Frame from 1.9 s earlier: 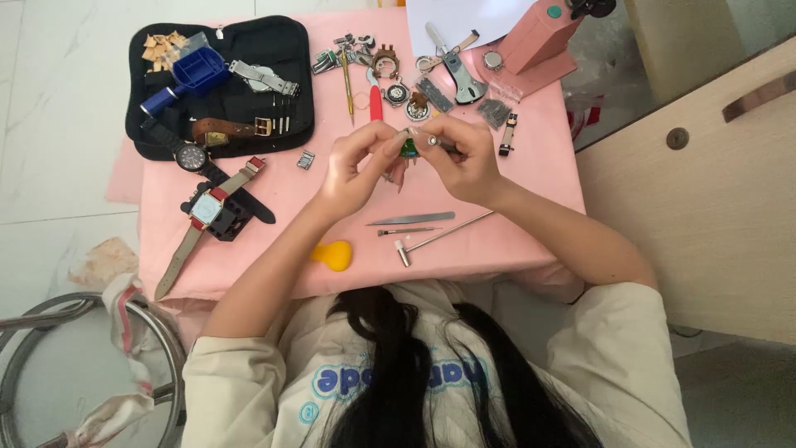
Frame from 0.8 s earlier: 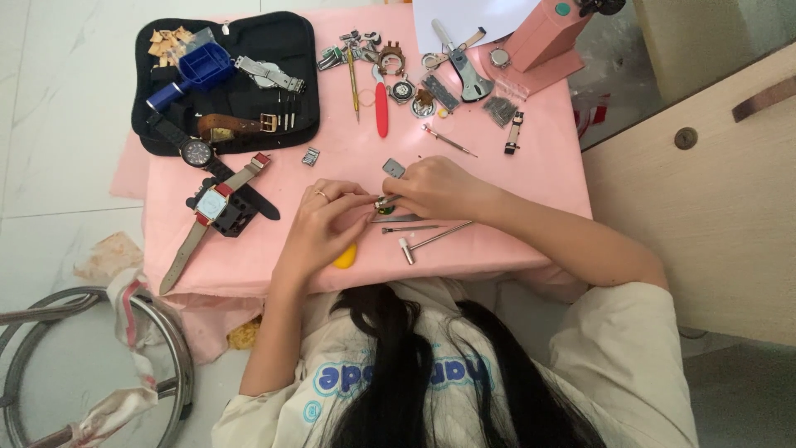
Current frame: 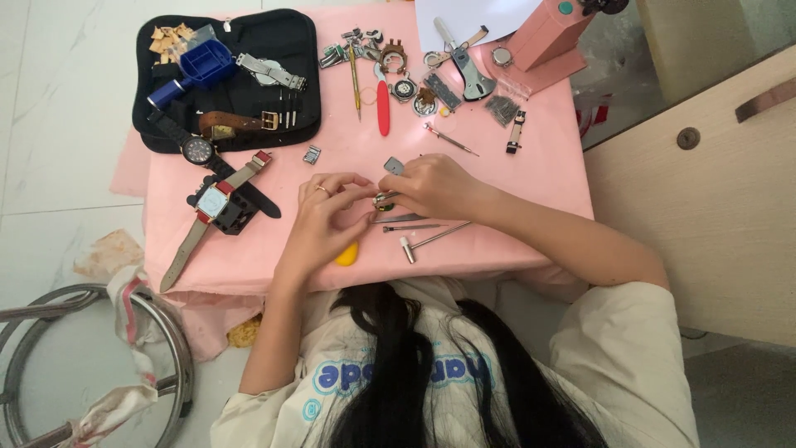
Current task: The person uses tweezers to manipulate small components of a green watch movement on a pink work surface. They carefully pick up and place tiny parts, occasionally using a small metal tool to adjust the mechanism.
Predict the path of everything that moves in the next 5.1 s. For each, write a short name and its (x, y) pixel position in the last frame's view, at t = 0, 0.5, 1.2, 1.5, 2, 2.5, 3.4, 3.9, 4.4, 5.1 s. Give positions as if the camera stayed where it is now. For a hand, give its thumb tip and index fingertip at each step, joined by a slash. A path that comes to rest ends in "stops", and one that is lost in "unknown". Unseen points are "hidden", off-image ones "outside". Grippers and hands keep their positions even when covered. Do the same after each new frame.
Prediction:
green watch movement: (384, 202) (383, 202) (383, 200) (383, 199) (384, 196) (382, 190) (377, 180) stops
metal tweezers: (399, 218) (399, 218) (399, 218) (399, 218) (399, 218) (399, 218) (399, 218) (399, 218) (399, 218) (417, 211)
small metal screwdriver: (389, 195) (392, 200) (397, 196) (399, 192) (408, 131) (410, 139) (407, 144) (405, 141) (406, 197) (406, 206)
left hand: (374, 219)/(379, 195) (373, 219)/(377, 195) (376, 219)/(372, 185) (369, 221)/(367, 185) (369, 222)/(386, 208) (362, 217)/(383, 202) (358, 214)/(379, 191) stops
right hand: (390, 201)/(383, 181) (396, 203)/(383, 192) (404, 205)/(382, 192) (400, 200)/(383, 186) (398, 142)/(402, 143) (398, 145)/(397, 147) (397, 149)/(396, 153) (400, 143)/(400, 156) (414, 210)/(413, 202) (413, 221)/(410, 209)

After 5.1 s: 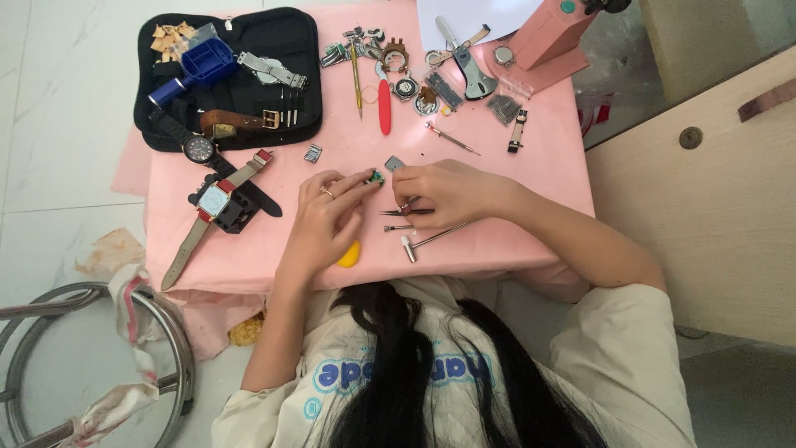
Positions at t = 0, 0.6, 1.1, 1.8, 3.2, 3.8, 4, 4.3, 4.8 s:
metal tweezers: (417, 212) (399, 193) stops
small metal screwdriver: (407, 205) (397, 191) stops
left hand: (357, 212)/(379, 188) (358, 212)/(370, 197) (358, 212)/(370, 195) (358, 214)/(371, 195) (361, 213)/(366, 205) stops
right hand: (413, 220)/(411, 209) (398, 196)/(386, 185) (396, 195)/(383, 180) (392, 195)/(387, 183) stops

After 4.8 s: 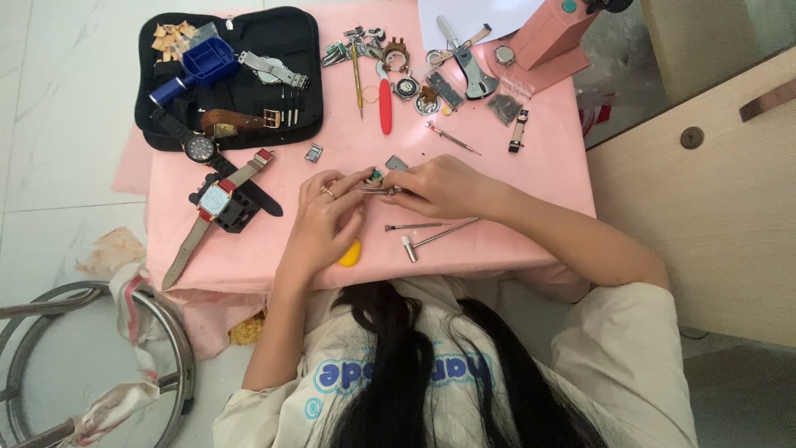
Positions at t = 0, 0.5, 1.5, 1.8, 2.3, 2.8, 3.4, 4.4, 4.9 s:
metal tweezers: (394, 190) (398, 186) (390, 174) (409, 164) (418, 143) (419, 142) (411, 146) (404, 185) (402, 191)
small metal screwdriver: (398, 189) (402, 187) (416, 184) (431, 169) (430, 153) (422, 148) (416, 154) (401, 190) (399, 196)
left hand: (361, 210)/(367, 204) (361, 211)/(374, 193) (359, 211)/(379, 187) (360, 211)/(380, 187) (359, 212)/(381, 187) (359, 212)/(381, 186) (360, 210)/(379, 187) (360, 213)/(377, 186) (359, 211)/(376, 193)
right hand: (394, 199)/(389, 185) (393, 194)/(384, 182) (398, 180)/(385, 169) (403, 161)/(402, 154) (396, 155)/(407, 150) (403, 145)/(406, 146) (397, 152)/(400, 153) (388, 182)/(393, 178) (385, 188)/(389, 182)

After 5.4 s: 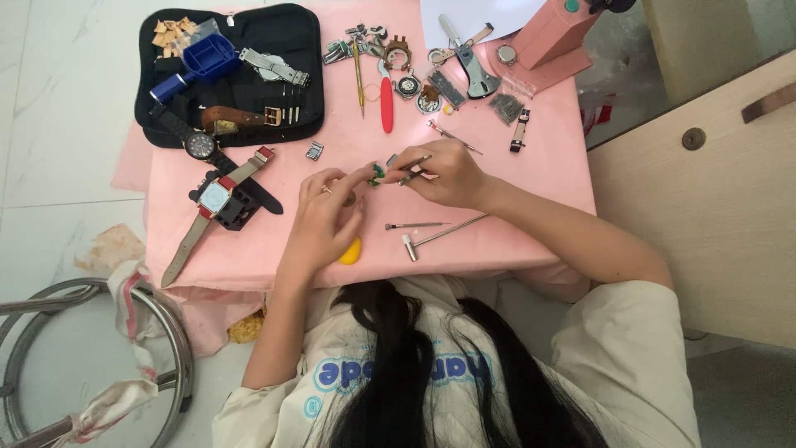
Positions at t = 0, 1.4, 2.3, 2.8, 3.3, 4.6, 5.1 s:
metal tweezers: (410, 165) (409, 147) stops
small metal screwdriver: (409, 177) (416, 157) (409, 162) stops

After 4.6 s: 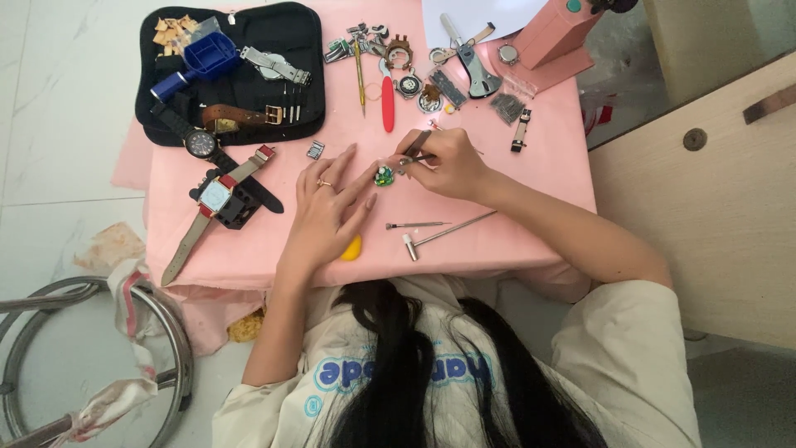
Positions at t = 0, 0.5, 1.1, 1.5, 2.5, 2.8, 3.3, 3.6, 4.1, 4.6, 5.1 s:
right hand: (398, 162)/(397, 157) (393, 162)/(394, 159) (395, 157)/(395, 155) (396, 156)/(398, 156) (394, 157)/(396, 157) (393, 159)/(397, 159) (397, 150)/(400, 150) (397, 155)/(398, 151) (399, 145)/(406, 145) (401, 151)/(401, 146) (396, 160)/(399, 156)

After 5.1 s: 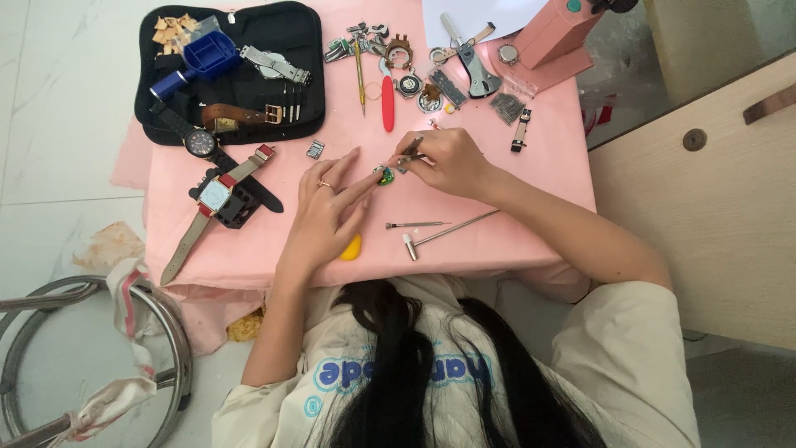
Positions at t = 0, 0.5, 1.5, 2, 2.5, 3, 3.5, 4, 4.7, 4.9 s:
metal tweezers: (409, 151) (410, 147) (415, 143) (418, 137) stops
small metal screwdriver: (412, 158) (414, 154) (422, 151) (423, 144) (426, 140) stops
right hand: (397, 160)/(399, 156) (396, 155)/(399, 152) (396, 149)/(402, 154) (398, 143)/(403, 151) (401, 138)/(408, 150) stops

